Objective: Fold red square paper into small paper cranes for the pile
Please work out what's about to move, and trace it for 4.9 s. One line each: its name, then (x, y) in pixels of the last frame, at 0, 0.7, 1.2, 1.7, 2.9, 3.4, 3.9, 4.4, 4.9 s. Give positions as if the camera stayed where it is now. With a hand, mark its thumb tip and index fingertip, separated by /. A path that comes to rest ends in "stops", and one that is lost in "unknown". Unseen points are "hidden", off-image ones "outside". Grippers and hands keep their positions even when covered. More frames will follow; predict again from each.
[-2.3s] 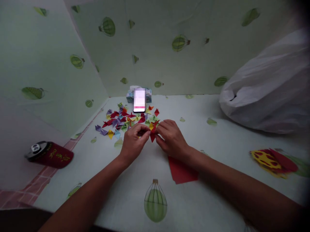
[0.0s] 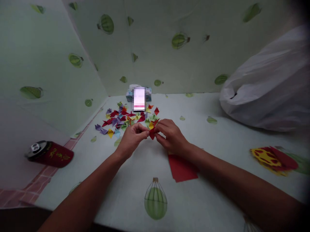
small red paper crane: (153, 131) (153, 131) (153, 131) (153, 132) (152, 133) (153, 133) (153, 133) (147, 138) (145, 138)
left hand: (151, 132)/(148, 132) (150, 131)/(151, 129) (151, 131)/(150, 129) (150, 130)/(151, 130) (150, 129)/(150, 129) (150, 130)/(152, 130) (145, 126)/(147, 124) (134, 120)/(137, 119) (136, 123)/(139, 120)
right hand: (156, 133)/(155, 137) (157, 132)/(157, 136) (156, 132)/(157, 135) (156, 132)/(157, 135) (156, 133)/(155, 135) (157, 132)/(156, 136) (157, 132)/(157, 135) (151, 136)/(149, 139) (168, 152)/(165, 146)

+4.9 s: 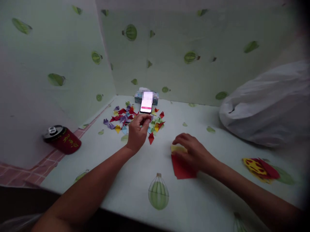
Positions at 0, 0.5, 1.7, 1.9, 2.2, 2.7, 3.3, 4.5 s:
red square paper sheet: (184, 167) (185, 165) (182, 152) (182, 152) (183, 154) (184, 152) (186, 150) (190, 151)
stack of red and yellow paper squares: (182, 162) (187, 161) (184, 149) (184, 149) (185, 150) (187, 148) (193, 142) (193, 142)
left hand: (150, 120)/(153, 119) (184, 182)/(190, 151) (182, 161)/(184, 143) (183, 161)/(185, 144) (183, 164)/(184, 146) (185, 154)/(184, 149) (183, 144)/(179, 149) (186, 146)/(182, 146)
right hand: (174, 151)/(171, 145) (225, 227)/(222, 180) (185, 160)/(184, 142) (186, 159)/(183, 143) (187, 160)/(183, 144) (191, 154)/(183, 148) (197, 147)/(195, 150) (201, 143)/(201, 145)

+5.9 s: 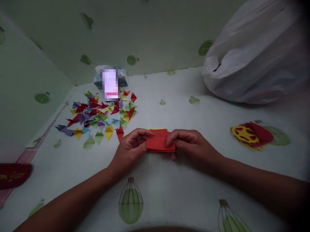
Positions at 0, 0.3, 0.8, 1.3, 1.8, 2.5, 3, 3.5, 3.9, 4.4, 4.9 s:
red square paper sheet: (160, 144) (160, 145) (159, 145) (159, 146) (163, 149) (163, 148) (163, 153) (162, 154) (162, 160) (162, 149) (159, 154)
left hand: (152, 144)/(153, 138) (151, 142)/(154, 142) (148, 142)/(154, 146) (156, 143)/(149, 139) (158, 144)/(156, 141) (159, 144)/(157, 151) (161, 149)/(155, 155) (160, 149)/(153, 155) (160, 150)/(155, 157) (161, 150)/(153, 155) (159, 147)/(155, 150)
right hand: (170, 143)/(167, 147) (170, 144)/(169, 150) (171, 145)/(171, 152) (170, 141)/(168, 143) (165, 142)/(172, 153) (164, 143)/(169, 152) (162, 145)/(171, 154) (161, 151)/(168, 160) (160, 156)/(171, 162) (166, 144)/(174, 153) (161, 147)/(168, 151)

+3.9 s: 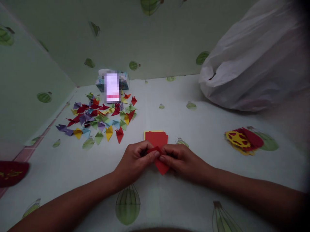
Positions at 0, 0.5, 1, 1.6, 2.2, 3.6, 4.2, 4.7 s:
red square paper sheet: (160, 160) (160, 150) (157, 155) (156, 157) (155, 157) (158, 152) (158, 158) (155, 159)
left hand: (159, 151)/(154, 158) (159, 151)/(152, 156) (158, 149)/(153, 151) (155, 149)/(154, 147) (154, 150)/(155, 149) (159, 149)/(152, 157) (158, 151)/(155, 149) (155, 151)/(156, 150)
right hand: (158, 157)/(169, 163) (164, 145)/(171, 154) (159, 149)/(166, 153) (164, 149)/(162, 149) (166, 149)/(161, 151) (164, 141)/(171, 152) (164, 150)/(163, 148) (166, 151)/(161, 153)

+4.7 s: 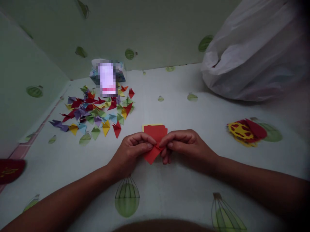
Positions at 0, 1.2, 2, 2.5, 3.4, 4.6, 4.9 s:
left hand: (154, 145)/(154, 144) (159, 144)/(158, 148) (162, 146)/(155, 156) (159, 147)/(158, 143) (156, 145)/(155, 144) (157, 144)/(157, 146) (156, 143)/(155, 143)
right hand: (165, 145)/(160, 147) (159, 145)/(173, 157) (158, 147)/(173, 159) (160, 141)/(170, 154) (161, 149)/(164, 145) (162, 150)/(160, 151) (163, 140)/(162, 147)

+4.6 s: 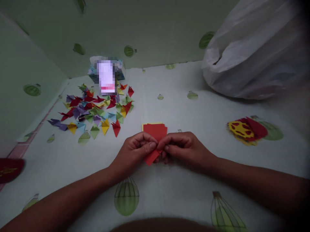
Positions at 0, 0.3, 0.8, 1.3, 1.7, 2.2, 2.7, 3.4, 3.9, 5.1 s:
red square paper sheet: (154, 155) (154, 152) (154, 153) (155, 151) (155, 153) (155, 153) (155, 157) (155, 149) (162, 149) (158, 153)
left hand: (157, 143)/(156, 145) (156, 142)/(155, 142) (158, 144)/(157, 142) (164, 153)/(157, 157) (158, 145)/(154, 151) (157, 142)/(153, 151) (159, 146)/(154, 155) (151, 135)/(155, 144) (157, 148)/(158, 148) (156, 143)/(156, 142)
right hand: (161, 149)/(160, 150) (163, 139)/(162, 146) (158, 146)/(170, 157) (157, 151)/(170, 161) (158, 146)/(171, 155) (159, 146)/(171, 155) (156, 150)/(167, 156) (161, 139)/(172, 151) (159, 145)/(165, 159) (163, 147)/(163, 148)

